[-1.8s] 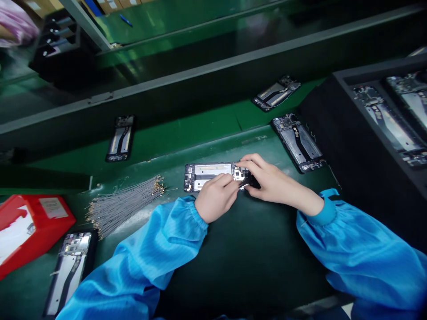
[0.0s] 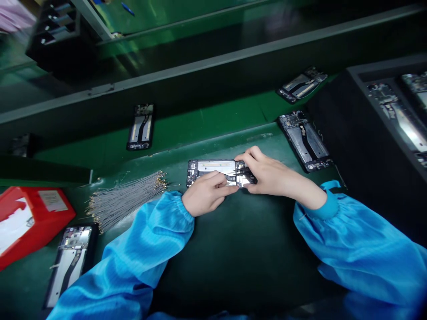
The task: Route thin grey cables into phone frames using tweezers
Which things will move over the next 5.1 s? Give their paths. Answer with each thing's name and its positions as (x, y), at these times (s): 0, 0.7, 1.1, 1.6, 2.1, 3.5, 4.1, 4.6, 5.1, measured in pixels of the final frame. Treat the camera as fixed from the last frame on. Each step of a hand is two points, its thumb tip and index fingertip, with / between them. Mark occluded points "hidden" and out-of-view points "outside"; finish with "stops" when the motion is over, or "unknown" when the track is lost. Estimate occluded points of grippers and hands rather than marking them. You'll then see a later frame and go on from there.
black tweezers: (246, 172) (242, 169) (241, 169) (240, 168) (236, 169) (233, 169) (232, 165) (235, 144) (231, 151)
open black phone frame: (220, 174) (216, 175) (215, 174) (211, 174) (213, 175) (208, 178) (216, 180) (222, 143) (244, 61)
open black phone frame: (141, 126) (141, 126) (141, 126) (141, 126) (141, 126) (141, 126) (141, 126) (186, 107) (228, 177)
left hand: (225, 191)/(238, 189) (224, 191)/(237, 188) (222, 190)/(235, 191) (224, 199)/(232, 202) (226, 193)/(229, 196) (223, 190)/(227, 195) (203, 151)/(201, 146) (192, 130)/(188, 110) (193, 190)/(194, 179)
right hand: (249, 183)/(238, 163) (243, 183)/(238, 162) (241, 182)/(237, 162) (240, 183)/(238, 161) (240, 181)/(235, 165) (238, 183)/(235, 169) (232, 180)/(231, 166) (234, 160)/(237, 143) (216, 199)/(221, 187)

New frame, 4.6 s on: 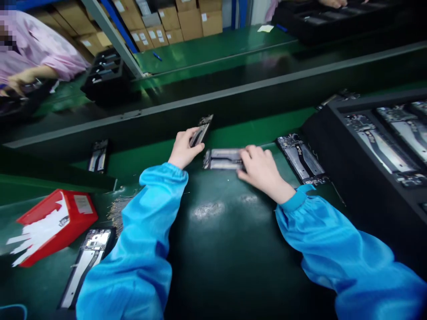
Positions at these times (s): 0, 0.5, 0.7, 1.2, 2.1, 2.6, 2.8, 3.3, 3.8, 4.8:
black tweezers: (239, 161) (235, 167) (234, 170) (229, 178) (230, 175) (223, 189) (234, 174) (230, 178) (228, 179) (224, 185)
open black phone frame: (228, 160) (243, 108) stops
open black phone frame: (201, 132) (233, 188) (235, 188) (233, 184) (238, 183) stops
left hand: (202, 148)/(200, 132) (201, 201)/(203, 191) (185, 192)/(187, 191) (210, 189)/(212, 192) stops
right hand: (238, 175)/(241, 160) (222, 210)/(226, 199) (224, 203)/(227, 200) (223, 179)/(219, 182) (222, 180)/(220, 179) (217, 189)/(215, 191) (224, 180)/(221, 178) (221, 184)/(219, 181) (221, 184)/(219, 183) (219, 188)/(216, 187)

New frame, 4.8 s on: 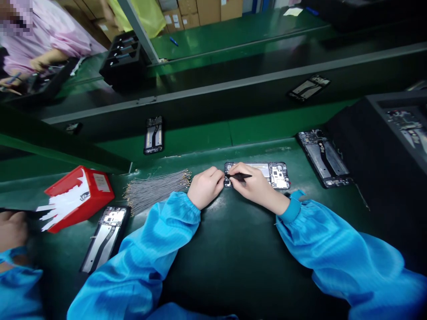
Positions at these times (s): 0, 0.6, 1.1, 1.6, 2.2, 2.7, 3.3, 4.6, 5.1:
black tweezers: (239, 176) (296, 166) (285, 170) (280, 173) (289, 188) (286, 189) (287, 189) (265, 182) (264, 181)
open black phone frame: (256, 175) (256, 175) (242, 173) (239, 174) (236, 174) (236, 174) (237, 174) (235, 177) (236, 177)
left hand: (222, 179)/(222, 181) (226, 190)/(227, 192) (224, 186)/(223, 188) (229, 192)/(226, 194) (252, 192)/(248, 193) (253, 192)/(250, 194) (254, 193)/(250, 195) (254, 188)/(257, 186) (253, 196)/(259, 195)
right hand: (233, 178)/(230, 178) (290, 168)/(289, 170) (275, 174)/(275, 175) (271, 178)/(271, 179) (273, 192)/(270, 188) (271, 193)/(267, 189) (271, 193)/(268, 190) (263, 189)/(254, 174) (263, 188)/(255, 174)

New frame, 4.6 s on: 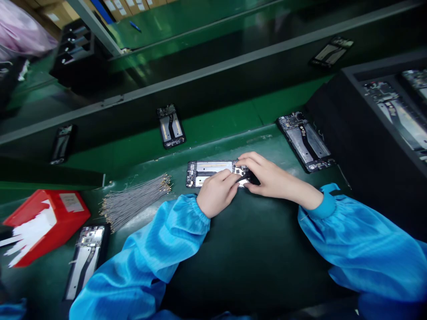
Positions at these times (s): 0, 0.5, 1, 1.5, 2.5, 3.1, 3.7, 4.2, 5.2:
black tweezers: (248, 176) (247, 175) (246, 174) (247, 174) (241, 174) (243, 174) (239, 173) (237, 170) (228, 175)
left hand: (238, 184)/(241, 180) (237, 192)/(244, 190) (237, 189)/(243, 188) (239, 193)/(244, 190) (240, 193)/(244, 191) (224, 189)/(236, 188) (226, 191)/(235, 188) (223, 190)/(232, 192) (223, 182)/(224, 184)
right hand: (247, 182)/(236, 168) (248, 182)/(237, 169) (249, 182)/(239, 170) (249, 182)/(240, 170) (250, 182)/(239, 173) (246, 182)/(241, 172) (242, 181)/(239, 171) (238, 182)/(238, 168) (235, 182)/(233, 171)

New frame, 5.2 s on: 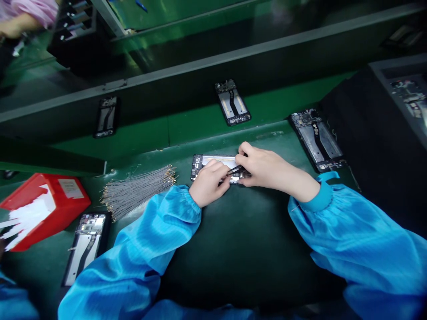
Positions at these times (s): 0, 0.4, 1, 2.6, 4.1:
black tweezers: (235, 171) (237, 173) (325, 143) (423, 90) (257, 133)
open black phone frame: (222, 170) (223, 169) (201, 127) (236, 94) (236, 94)
open black phone frame: (232, 103) (232, 103) (232, 103) (262, 84) (243, 124)
left hand: (230, 177)/(230, 180) (228, 182)/(227, 187) (216, 135)/(220, 123) (287, 108)/(281, 101) (174, 176)/(175, 175)
right hand: (241, 178)/(240, 166) (242, 178)/(240, 168) (274, 131)/(266, 88) outside (252, 147)/(254, 127)

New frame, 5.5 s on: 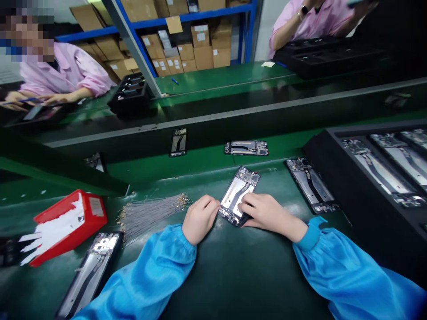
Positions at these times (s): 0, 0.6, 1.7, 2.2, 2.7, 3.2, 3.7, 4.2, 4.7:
black tweezers: hidden (246, 202) (248, 202) (245, 214) (240, 217) (290, 182) (277, 215) (280, 211) (279, 212)
open black phone frame: (240, 196) (252, 201) (253, 202) (253, 202) (253, 202) (252, 202) (224, 213) stops
thin grey cable: (218, 206) (224, 213) (225, 215) (226, 216) (225, 212) (252, 216) (236, 225) (246, 221) (247, 221)
left hand: (219, 207)/(222, 207) (223, 212)/(223, 216) (225, 214)/(223, 217) (224, 213)/(223, 217) (223, 214)/(222, 217) (222, 222)/(225, 223) (245, 228)/(242, 228) (242, 224)/(239, 229) (242, 224)/(240, 229)
right hand: (242, 225)/(243, 210) (237, 202)/(235, 206) (234, 207)/(231, 208) (232, 213)/(229, 216) (231, 214)/(230, 220) (273, 185)/(273, 189) (262, 215)/(256, 209) (261, 216)/(259, 216) (260, 217)/(258, 216)

